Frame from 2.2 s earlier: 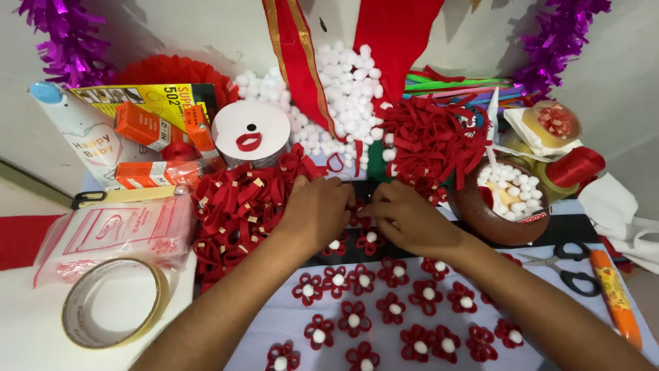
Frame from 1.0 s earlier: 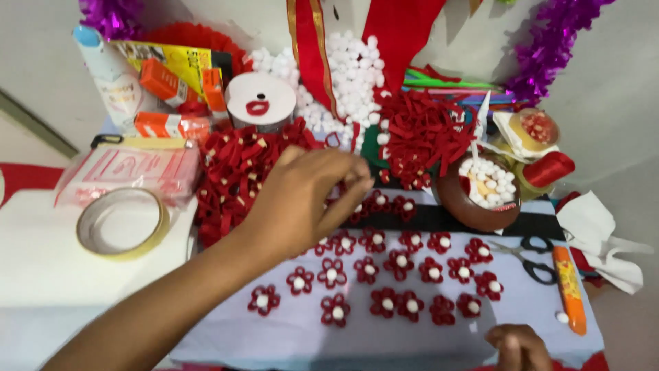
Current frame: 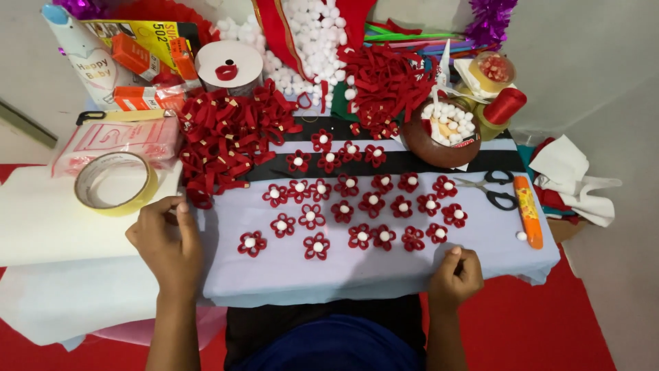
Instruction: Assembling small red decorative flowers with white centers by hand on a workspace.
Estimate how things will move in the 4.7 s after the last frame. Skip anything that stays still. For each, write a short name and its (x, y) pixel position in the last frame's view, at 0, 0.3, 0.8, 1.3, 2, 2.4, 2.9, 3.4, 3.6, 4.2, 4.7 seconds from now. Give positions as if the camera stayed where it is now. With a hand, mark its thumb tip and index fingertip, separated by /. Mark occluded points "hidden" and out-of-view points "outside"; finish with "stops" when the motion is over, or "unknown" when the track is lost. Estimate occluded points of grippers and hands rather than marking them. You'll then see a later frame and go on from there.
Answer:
small red ribbon loop: hidden hidden hidden hidden (392, 113) (412, 167) (391, 235) (390, 236) (392, 234) (392, 244) (390, 246)
left hand: (181, 205)/(184, 205) (184, 203)/(181, 205) (186, 206)/(188, 203) (190, 207)/(187, 200) (194, 206)/(190, 202) (254, 221)/(255, 214) (386, 252)/(382, 222) (361, 233)/(368, 221) (346, 228)/(358, 222) (383, 254)/(378, 243) (380, 251)/(378, 248)
right hand: (462, 249)/(447, 260) (471, 245)/(456, 257) (478, 184)/(472, 184) (374, 126)/(368, 117) (389, 110)/(386, 106) (421, 166)/(417, 163) (397, 237)/(393, 234) (394, 239)/(391, 241) (394, 235)/(398, 247) (397, 247)/(392, 250) (392, 251)/(388, 251)

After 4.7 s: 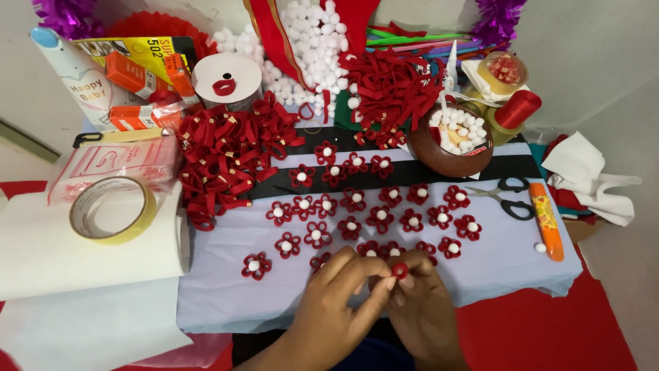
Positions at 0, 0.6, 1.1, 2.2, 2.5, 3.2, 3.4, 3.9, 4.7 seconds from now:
small red ribbon loop: (399, 271) (394, 266) (390, 273) (498, 241) (495, 242) (489, 248) (475, 253) stops
left hand: (388, 280)/(387, 276) (386, 287)/(376, 274) (382, 287)/(382, 277) (385, 280)/(386, 276) (386, 280)/(386, 279) (385, 281)/(382, 281) (385, 283)/(384, 282) (384, 279)/(387, 280) (352, 240)/(392, 225)
right hand: (402, 275)/(397, 275) (398, 268)/(396, 274) (395, 272)/(390, 280) (495, 247)/(498, 236) (495, 252)/(494, 226) (487, 254)/(485, 242) (474, 262)/(469, 247) (471, 265)/(470, 247) (376, 286)/(372, 274)

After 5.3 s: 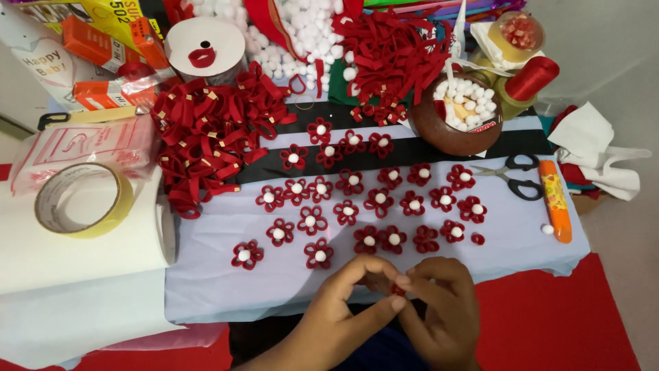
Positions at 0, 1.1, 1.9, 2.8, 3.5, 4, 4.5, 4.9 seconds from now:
small red ribbon loop: (397, 290) (396, 279) (503, 240) (485, 243) stops
left hand: (400, 298)/(398, 280) (396, 279)/(395, 273) (285, 266)/(288, 261) (266, 259)/(265, 255) (264, 257)/(263, 255) (247, 265)/(245, 263) (252, 260)/(257, 254) (256, 260)/(259, 254)
right hand: (397, 293)/(402, 278) (400, 282)/(398, 276) (504, 247)/(503, 246) (486, 249)/(484, 243) (491, 252)/(491, 246) (455, 196)/(454, 191) (364, 122)/(355, 114) (366, 118)/(360, 111)

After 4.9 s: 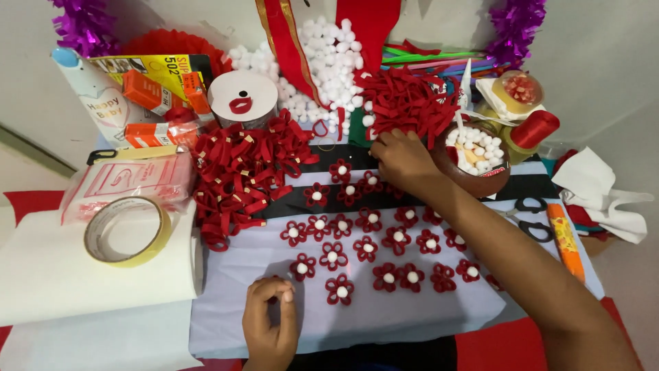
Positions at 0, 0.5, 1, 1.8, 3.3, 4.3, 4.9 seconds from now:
small red ribbon loop: hidden hidden hidden (431, 312) (409, 333) (423, 327) (412, 323)
left hand: (285, 294)/(288, 288) (285, 294)/(288, 287) (287, 295)/(290, 288) (321, 306)/(323, 293) (407, 330)/(404, 318) (417, 327)/(415, 319) (408, 324)/(406, 318)
right hand: (384, 160)/(377, 154) (387, 158)/(386, 152) (384, 162)/(384, 156) (435, 317)/(431, 304) (420, 341)/(421, 324) (421, 335)/(421, 331) (414, 328)/(412, 326)

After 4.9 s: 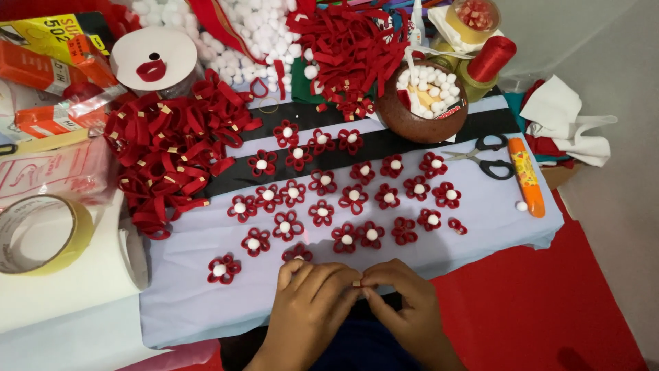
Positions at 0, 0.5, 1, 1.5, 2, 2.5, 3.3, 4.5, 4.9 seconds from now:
small red ribbon loop: (357, 283) (368, 279) (454, 242) stops
left hand: (359, 284)/(355, 279) (355, 291)/(349, 272) (281, 280)/(283, 270) (278, 276)/(283, 268) (276, 276)/(282, 269) (250, 272)/(256, 268) (226, 262)/(233, 262) (184, 303)/(183, 283) (194, 263)/(202, 253)
right hand: (365, 287)/(363, 286) (377, 282)/(375, 277) (458, 248)/(457, 241) (455, 244)/(455, 236) (453, 246)/(461, 237) (521, 243)/(506, 229) (363, 116)/(365, 119) (349, 114)/(352, 114) (358, 146)/(357, 144)

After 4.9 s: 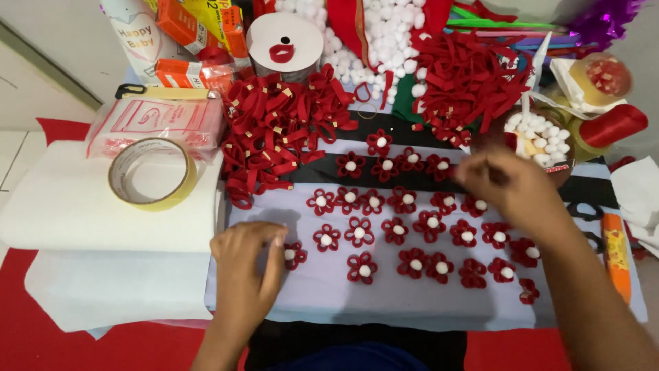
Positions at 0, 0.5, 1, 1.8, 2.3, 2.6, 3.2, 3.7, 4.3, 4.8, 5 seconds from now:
small red ribbon loop: (460, 175) (469, 317) (439, 287) (441, 295) (458, 309) (466, 329) (527, 301) (512, 302) (528, 300) (523, 289) (519, 287)
left hand: (280, 243)/(288, 236) (297, 240)/(302, 233) (311, 246)/(313, 231) (450, 297)/(456, 281) (453, 320)/(466, 303) (466, 340)/(468, 326) (454, 336)/(460, 321) (454, 334)/(461, 325) (453, 337)/(460, 326) stops
right hand: (461, 177)/(456, 174) (473, 320)/(463, 309) (449, 287)/(437, 282) (448, 293)/(436, 289) (461, 319)/(459, 309) (472, 338)/(472, 331) (532, 311)/(525, 300) (502, 306)/(515, 301) (530, 307)/(530, 297) (527, 302)/(523, 289) (523, 300)/(519, 289)

